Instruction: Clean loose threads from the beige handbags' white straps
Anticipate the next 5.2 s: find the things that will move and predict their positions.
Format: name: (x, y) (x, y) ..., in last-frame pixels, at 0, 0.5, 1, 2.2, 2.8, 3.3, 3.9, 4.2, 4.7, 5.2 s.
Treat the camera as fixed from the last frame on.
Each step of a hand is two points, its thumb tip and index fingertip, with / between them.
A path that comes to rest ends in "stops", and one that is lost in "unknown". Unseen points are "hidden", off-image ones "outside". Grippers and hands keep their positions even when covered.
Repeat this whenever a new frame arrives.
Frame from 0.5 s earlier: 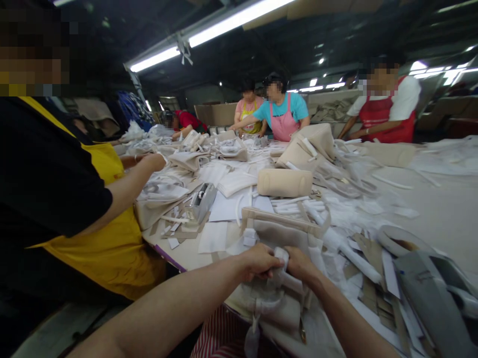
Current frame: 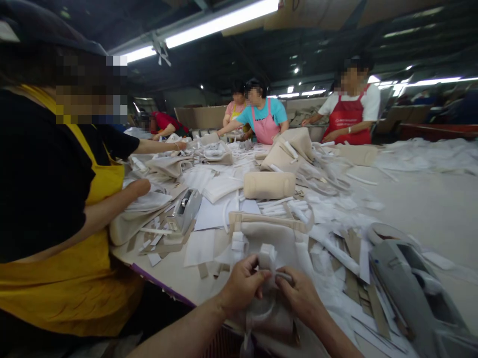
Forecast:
beige handbag with white-wrapped straps: (269, 276) (268, 272) (268, 271) (264, 268) (265, 270) stops
brown cardboard strip: hidden hidden hidden hidden hidden hidden hidden hidden (315, 306) (326, 284)
left hand: (270, 270)/(270, 269) (274, 260)/(273, 262) (273, 259)/(272, 263) (277, 259)/(282, 271) (283, 269)/(287, 274) (289, 266)/(289, 271) (282, 263)/(282, 269) stops
right hand: (277, 275)/(273, 280) (278, 278)/(276, 283) (294, 277)/(293, 262) (280, 271)/(279, 279) (281, 271)/(285, 287) (300, 286)/(295, 289) (366, 295)/(369, 303) (392, 311)/(393, 324) (320, 321)/(325, 333) (343, 308)/(338, 295)

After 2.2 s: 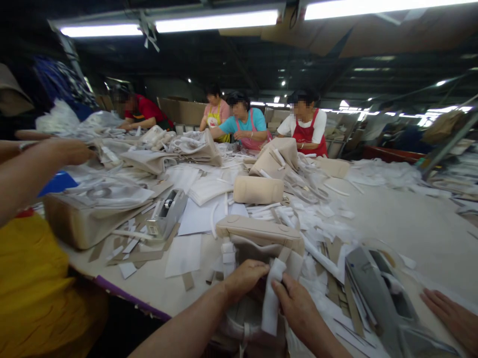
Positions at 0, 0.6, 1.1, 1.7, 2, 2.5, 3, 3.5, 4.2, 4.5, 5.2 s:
brown cardboard strip: hidden hidden hidden hidden hidden (305, 315) (314, 292) (316, 291) (332, 294) (323, 282) (320, 281)
left hand: (273, 269)/(276, 281) (278, 280)/(281, 284) (283, 276)/(282, 281) (277, 273)/(276, 279) stops
right hand: (274, 281)/(272, 290) (275, 282)/(278, 298) (295, 297)/(290, 299) (347, 300)/(349, 307) (370, 314)/(370, 326) (312, 331)/(316, 342) (331, 315)/(325, 302) (334, 316)/(325, 302) (348, 297)/(339, 294) (357, 309)/(339, 288) (352, 300)/(335, 285)

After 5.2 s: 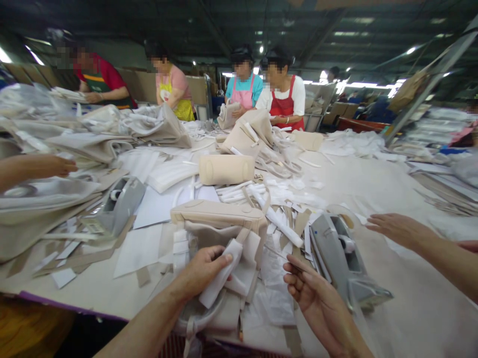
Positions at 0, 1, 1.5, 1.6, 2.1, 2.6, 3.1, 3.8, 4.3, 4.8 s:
brown cardboard strip: (279, 256) (290, 260) (273, 273) (273, 273) (271, 275) (255, 286) (240, 276) (220, 262) (219, 262) (222, 265)
left hand: (235, 256)/(236, 260) (233, 257)/(235, 260) (233, 258)/(234, 263) (232, 258)/(234, 262) (231, 260)/(232, 262) (227, 266)/(229, 268) (226, 274)/(226, 266) (226, 278)/(228, 273) (226, 278)/(231, 270) (232, 272)/(228, 273)
right hand: (304, 271)/(292, 257) (293, 288)/(283, 268) (287, 261)/(281, 260) (288, 261)/(286, 264) (283, 289)/(288, 304) (269, 299)/(268, 311) (248, 279)/(244, 287) (241, 271)/(236, 273) (264, 298)/(246, 276) (232, 268)/(230, 277)

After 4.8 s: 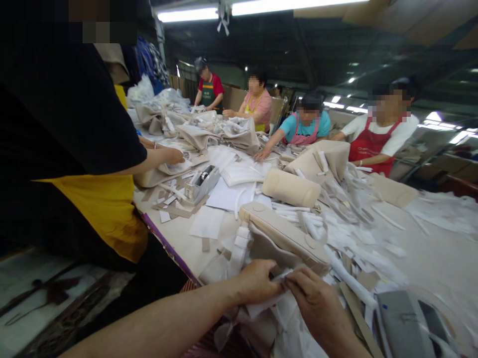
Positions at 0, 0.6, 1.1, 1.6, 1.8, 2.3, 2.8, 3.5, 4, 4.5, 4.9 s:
beige handbag with white-wrapped straps: (273, 273) (272, 272) (271, 273) (275, 271) (276, 270) (274, 270) (275, 271) (271, 271) (270, 265) stops
left hand: (287, 284)/(279, 283) (282, 283)/(285, 282) (289, 282)/(283, 282) (289, 283)/(286, 282) (290, 282)/(286, 284) (287, 284)/(290, 281) (290, 282)/(284, 279) (294, 280)/(289, 285) (294, 274)/(288, 280) stops
right hand: (289, 280)/(283, 287) (288, 272)/(277, 264) (290, 273)/(285, 280) (310, 287)/(303, 289) (304, 278)/(292, 266) (290, 275)/(284, 277) (302, 290)/(285, 276) (438, 343)/(423, 317) outside/(450, 356) unknown

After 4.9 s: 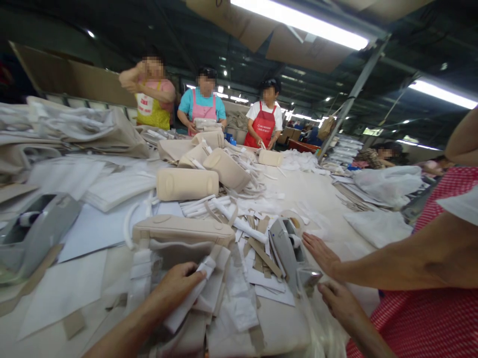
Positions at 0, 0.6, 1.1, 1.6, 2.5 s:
right hand: (317, 283)/(320, 296) (302, 290)/(304, 297) (213, 278)/(219, 290) (208, 274)/(212, 284) (214, 280)/(213, 283)

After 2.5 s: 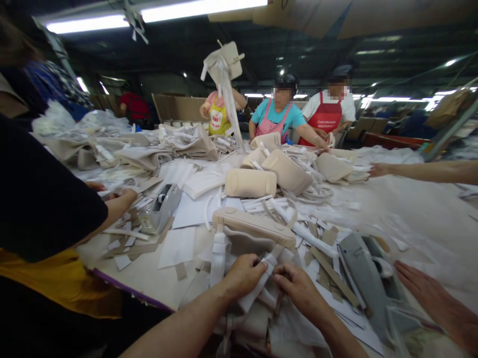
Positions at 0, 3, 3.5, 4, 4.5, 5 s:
beige handbag with white-wrapped straps: (248, 271) (231, 250) (242, 252) (253, 236) (253, 232) (243, 244)
left hand: (266, 262)/(264, 272) (190, 237)/(200, 240) (198, 214)/(202, 214) (269, 207)/(263, 209) (273, 201)/(269, 206) (244, 195)/(244, 189)

